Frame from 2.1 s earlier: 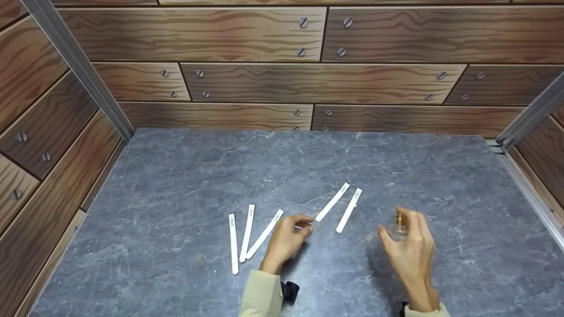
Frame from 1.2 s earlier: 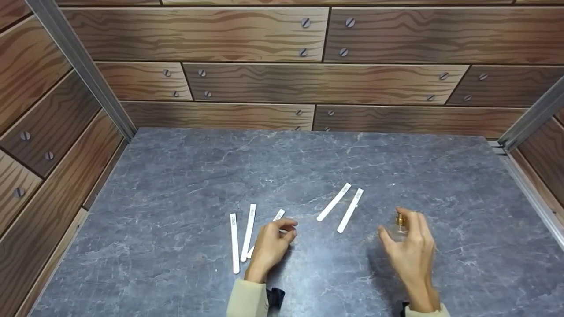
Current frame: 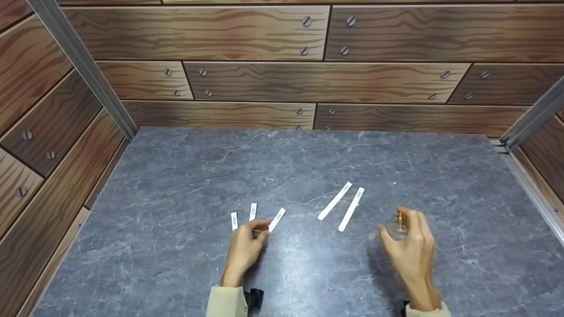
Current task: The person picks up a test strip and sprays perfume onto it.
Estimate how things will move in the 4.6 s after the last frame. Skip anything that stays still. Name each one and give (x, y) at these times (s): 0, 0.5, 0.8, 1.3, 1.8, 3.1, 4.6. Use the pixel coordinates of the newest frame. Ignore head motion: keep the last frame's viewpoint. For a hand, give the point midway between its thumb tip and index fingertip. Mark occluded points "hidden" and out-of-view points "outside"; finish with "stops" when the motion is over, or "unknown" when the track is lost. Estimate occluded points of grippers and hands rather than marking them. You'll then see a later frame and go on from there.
white paper test strip: (269, 232) (269, 232) (268, 231) (267, 233) (267, 233) (278, 220) (316, 221)
left hand: (277, 230) (269, 229) (267, 230) (267, 233) (271, 236) (283, 234) (320, 238)

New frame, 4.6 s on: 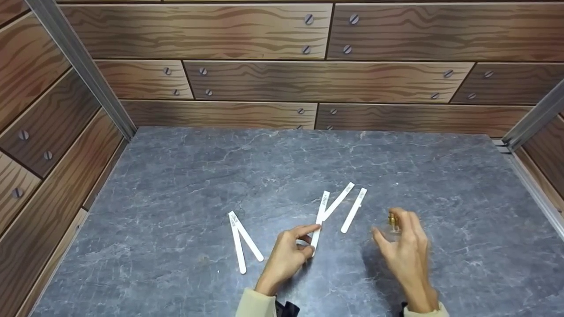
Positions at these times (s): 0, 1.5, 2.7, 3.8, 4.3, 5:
small glass perfume bottle with gold sprayer: (394, 225) (375, 222) (380, 220) (378, 222) (379, 222) (388, 223)
white paper test strip: (319, 223) (329, 226) (330, 225) (330, 224) (330, 225) (325, 220)
left hand: (323, 239) (334, 245) stops
right hand: (387, 222) (374, 218) (374, 216) (375, 219) (375, 219) (383, 219)

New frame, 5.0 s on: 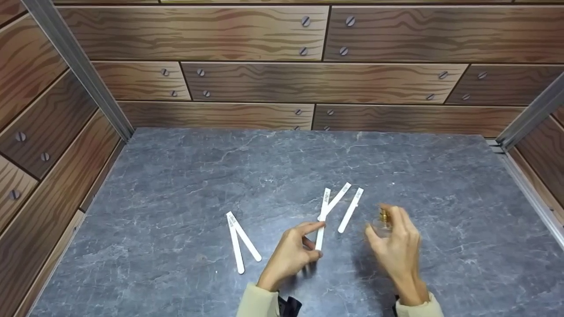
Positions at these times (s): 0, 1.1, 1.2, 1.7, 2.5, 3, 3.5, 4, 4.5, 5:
small glass perfume bottle with gold sprayer: (384, 222) (392, 226) (392, 226) (395, 227) stops
white paper test strip: (323, 220) (322, 205) (323, 203) (322, 201) (319, 200) (319, 190) stops
left hand: (331, 241) (330, 227) (330, 226) (328, 219) (321, 214) (317, 205) (310, 208) (301, 212) (292, 218) (282, 223)
right hand: (379, 218) (385, 222) (386, 222) (388, 225) stops

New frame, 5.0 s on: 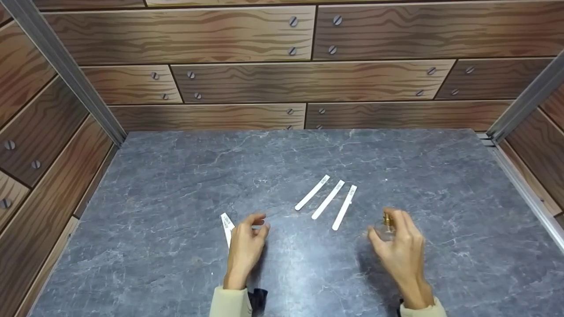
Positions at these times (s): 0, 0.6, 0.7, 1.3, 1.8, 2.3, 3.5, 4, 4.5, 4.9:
white paper test strip: hidden hidden hidden (239, 237) (242, 231) (242, 230) (262, 228) (263, 221) (275, 220) (284, 220)
white paper test strip: (229, 243) hidden hidden hidden (232, 229) stops
left hand: (276, 223) (266, 232) (262, 234) (253, 238) (256, 233) (249, 236) (260, 248) (268, 241) (281, 238) (290, 238)

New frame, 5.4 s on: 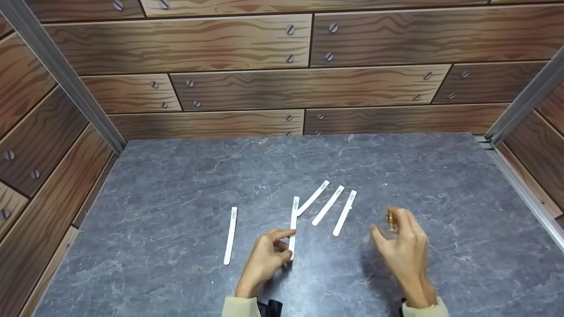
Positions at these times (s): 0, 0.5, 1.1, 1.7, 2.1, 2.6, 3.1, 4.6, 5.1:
small glass perfume bottle with gold sprayer: (391, 224) (388, 222) (379, 225) (374, 227) (373, 227) (374, 227) (376, 225) (377, 226) (382, 225)
white paper test strip: (293, 228) (303, 229) (317, 232) (324, 234) (327, 234) (326, 235) (326, 235) (324, 234) (314, 227)
left hand: (301, 245) (309, 246) (321, 250) (327, 251) (330, 252) (330, 252) (330, 252) (328, 252) (320, 243)
right hand: (385, 221) (382, 219) (373, 222) (371, 224) (371, 224) (371, 224) (374, 222) (373, 224) (377, 221)

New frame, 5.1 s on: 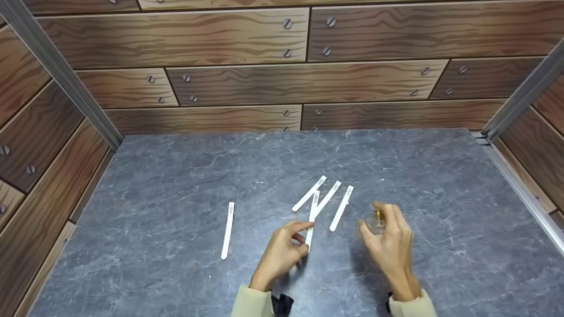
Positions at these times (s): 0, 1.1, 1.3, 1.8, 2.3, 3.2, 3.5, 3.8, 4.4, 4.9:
white paper test strip: (311, 222) (303, 209) (302, 208) (301, 200) (298, 194) (298, 186) stops
left hand: (316, 238) (309, 227) (309, 223) (307, 217) (304, 211) (294, 199) (286, 202) (282, 207) (269, 213) (256, 219)

